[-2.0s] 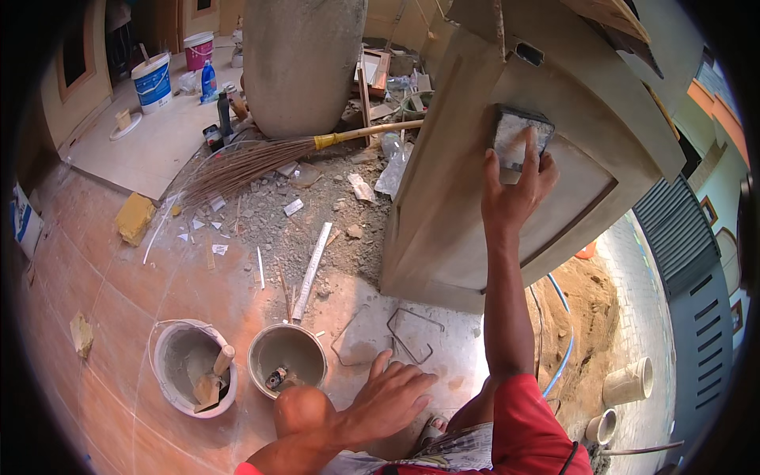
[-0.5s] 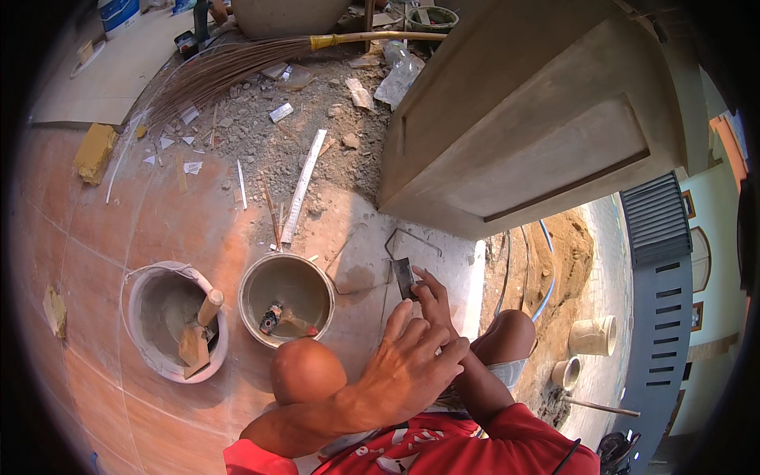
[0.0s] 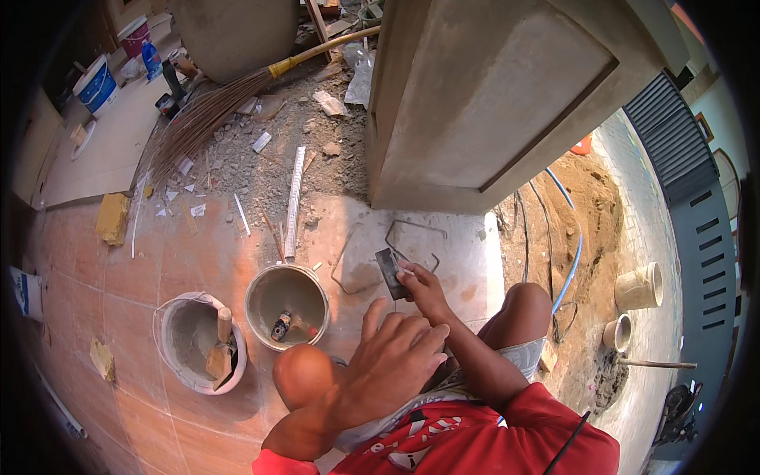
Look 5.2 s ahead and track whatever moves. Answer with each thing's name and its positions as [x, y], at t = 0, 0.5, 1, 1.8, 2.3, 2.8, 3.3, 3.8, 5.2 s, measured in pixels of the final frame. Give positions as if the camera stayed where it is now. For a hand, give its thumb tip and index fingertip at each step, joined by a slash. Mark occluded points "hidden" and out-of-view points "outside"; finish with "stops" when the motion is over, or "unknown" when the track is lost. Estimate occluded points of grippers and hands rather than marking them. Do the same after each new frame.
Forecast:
left hand: [438, 360]/[443, 332] [429, 345]/[432, 319] [434, 291]/[435, 261] [489, 18]/outside [546, 33]/outside [602, 89]/[621, 53] [567, 169]/[597, 134] [592, 118]/[602, 67] [488, 16]/outside
right hand: [399, 275]/[398, 266] [392, 277]/[395, 265] [389, 281]/[387, 266] [388, 283]/[390, 268] [391, 281]/[394, 268] [405, 285]/[403, 270] [412, 285]/[410, 269] [409, 287]/[410, 270] [404, 291]/[407, 276]

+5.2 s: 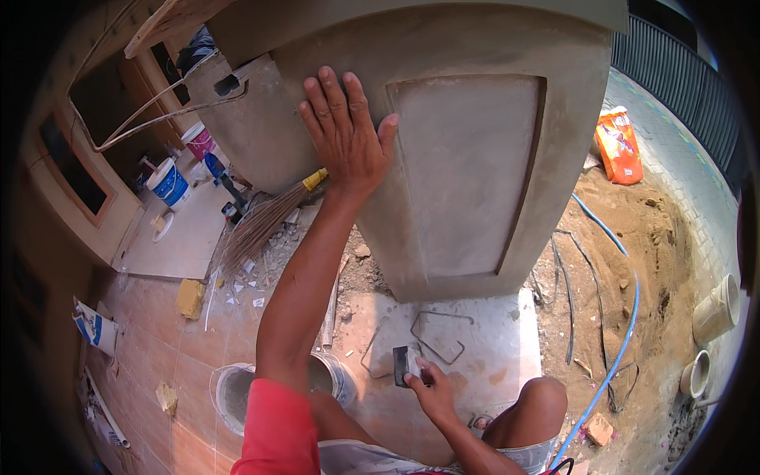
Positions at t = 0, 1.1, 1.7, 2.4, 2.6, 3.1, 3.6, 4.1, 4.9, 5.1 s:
small black rectangular smoothing pad: [406, 365] [392, 336] [391, 351] [405, 338] [409, 334] [401, 329] [396, 326] [408, 334] [472, 344] [507, 365]
left hand: [395, 116]/[347, 74] [286, 205]/[264, 185] [293, 206]/[276, 192] [328, 210]/[322, 191] [344, 206]/[343, 191] [343, 208]/[346, 194] [364, 213]/[363, 200] [407, 221]/[403, 205] [492, 427]/[485, 422] [386, 464]/[385, 456]
right hand: [406, 377]/[417, 364] [398, 347]/[399, 348] [379, 345]/[392, 336] [420, 341]/[424, 334] [414, 347]/[418, 337] [409, 345]/[410, 337] [407, 345]/[408, 342] [416, 352]/[414, 344] [484, 341]/[470, 351] [525, 345]/[505, 366]

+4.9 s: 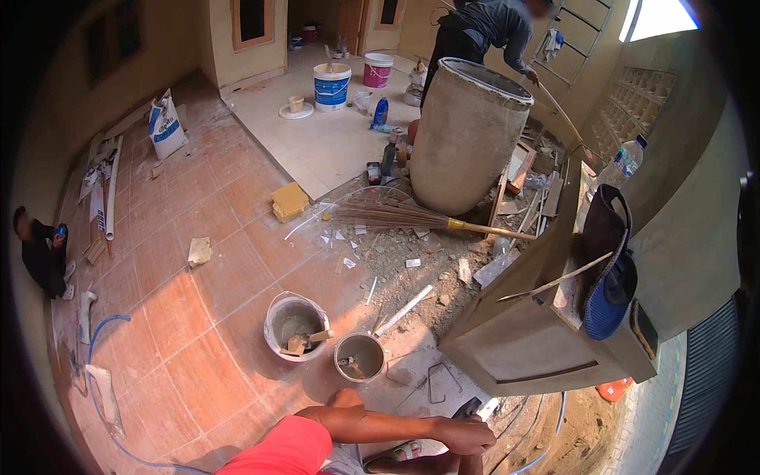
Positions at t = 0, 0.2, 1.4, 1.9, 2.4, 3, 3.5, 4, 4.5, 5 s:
small black rectangular smoothing pad: [468, 410] [477, 431] [376, 456] [324, 449] [334, 451] [283, 372] [287, 313] [270, 314] [400, 277] [400, 304]
left hand: [477, 450]/[474, 447] [451, 444]/[444, 440] [180, 329]/[184, 331] [222, 246]/[225, 251] [395, 229]/[393, 249] [492, 219]/[482, 253] [390, 237]/[380, 250] [418, 247]/[424, 260] [512, 253]/[537, 226] [537, 287]/[556, 249]
right hand: [475, 413]/[463, 412] [492, 430]/[474, 431] [389, 452]/[381, 453] [338, 450]/[333, 452] [346, 460]/[339, 459] [289, 387]/[278, 384] [281, 322]/[277, 319] [264, 312]/[261, 320] [393, 278]/[401, 287] [378, 293]/[388, 301]

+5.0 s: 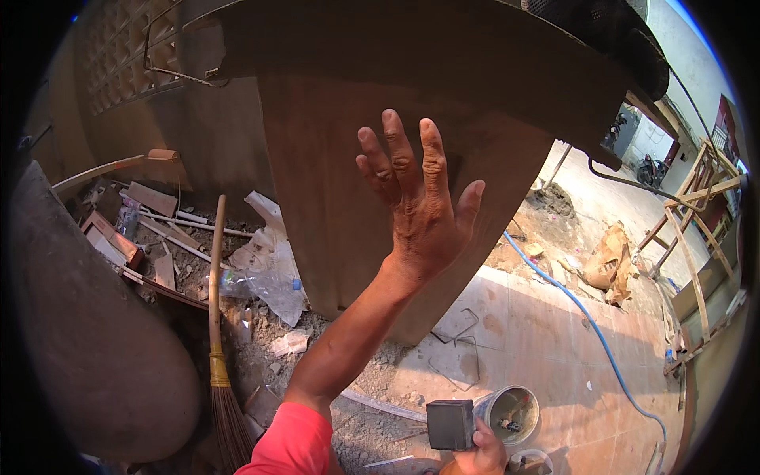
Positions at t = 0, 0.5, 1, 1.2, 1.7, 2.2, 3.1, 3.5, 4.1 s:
small black rectangular smoothing pad: [450, 424] [445, 430] [451, 434] [450, 433] [452, 433] [450, 433] [445, 439] [571, 411] [582, 469]
left hand: [474, 184]/[431, 120] [481, 140]/[457, 70] [483, 145]/[459, 79] [477, 144]/[449, 80] unknown
right hand: [458, 459]/[463, 440] [458, 454]/[462, 433] [469, 449]/[471, 429] [471, 444]/[469, 424] [457, 455]/[469, 428] [457, 457]/[466, 430] [476, 449]/[449, 429] [589, 425]/[572, 406] [601, 471]/[587, 470]

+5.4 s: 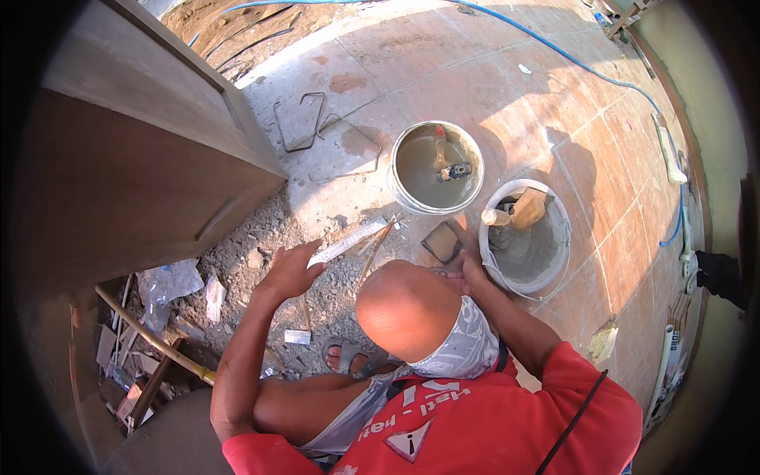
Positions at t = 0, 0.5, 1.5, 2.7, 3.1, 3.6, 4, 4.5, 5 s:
wooden plastering float: [528, 208] [528, 208] [557, 235] [558, 231] [468, 177] [328, 133] [363, 130] [346, 136] [355, 142]
brush with red-tipped wooden handle: [441, 147] [441, 147] [441, 147] [441, 147] hidden hidden hidden hidden [443, 165]
left hand: [324, 268]/[319, 242] [330, 263]/[325, 239] [339, 264]/[336, 243] [437, 208]/[438, 197] [471, 196]/[475, 164] [319, 143]/[321, 119] [354, 139]/[353, 121] [336, 147]/[337, 129] [341, 152]/[343, 137]
right hand: [464, 248]/[454, 261] [532, 209]/[545, 198] [572, 249]/[578, 231] [581, 247]/[569, 236] [518, 187]/[487, 187] [427, 128]/[423, 113] [439, 125]/[430, 114] [429, 127]/[426, 113] [454, 154]/[452, 148]

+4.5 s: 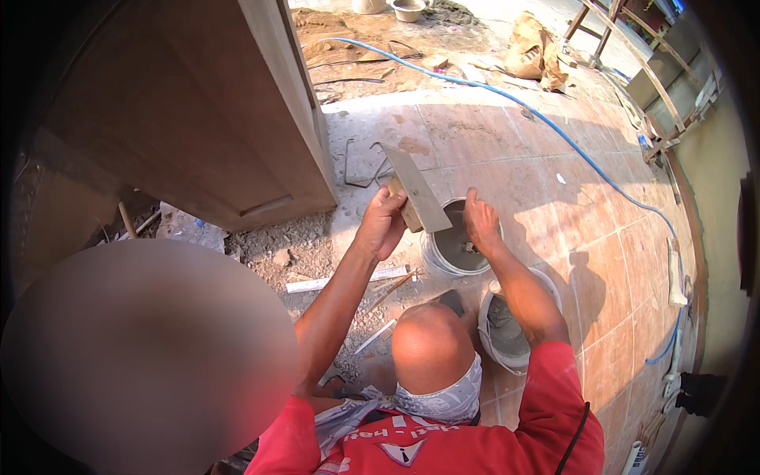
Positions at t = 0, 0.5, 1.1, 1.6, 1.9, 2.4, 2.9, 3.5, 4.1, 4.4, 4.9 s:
wooden plastering float: [413, 188] [417, 195] [413, 195] [423, 191] [426, 187] [424, 188] [431, 195] [426, 204] [425, 190] [429, 192] [413, 200]
brush with red-tipped wooden handle: hidden [475, 241] [463, 232] [475, 242] [492, 235] [476, 232] [483, 246] [485, 258] [479, 232] [483, 239] [490, 246]
left hand: [407, 190]/[410, 178] [407, 196]/[411, 187] [405, 196]/[410, 186] [419, 191]/[421, 180] [421, 188]/[426, 178] [421, 188]/[426, 178] [430, 196]/[433, 185] [417, 202]/[423, 190] [420, 190]/[425, 181] [425, 193]/[429, 183] [397, 198]/[417, 193]
right hand: [474, 208]/[475, 197] [486, 236]/[486, 231] [472, 241]/[473, 241] [491, 245]/[491, 235] [507, 242]/[503, 231] [505, 243]/[501, 238] [509, 260]/[507, 254] [508, 257]/[505, 259] [499, 247]/[500, 239] [501, 253]/[501, 241] [515, 256]/[512, 244]

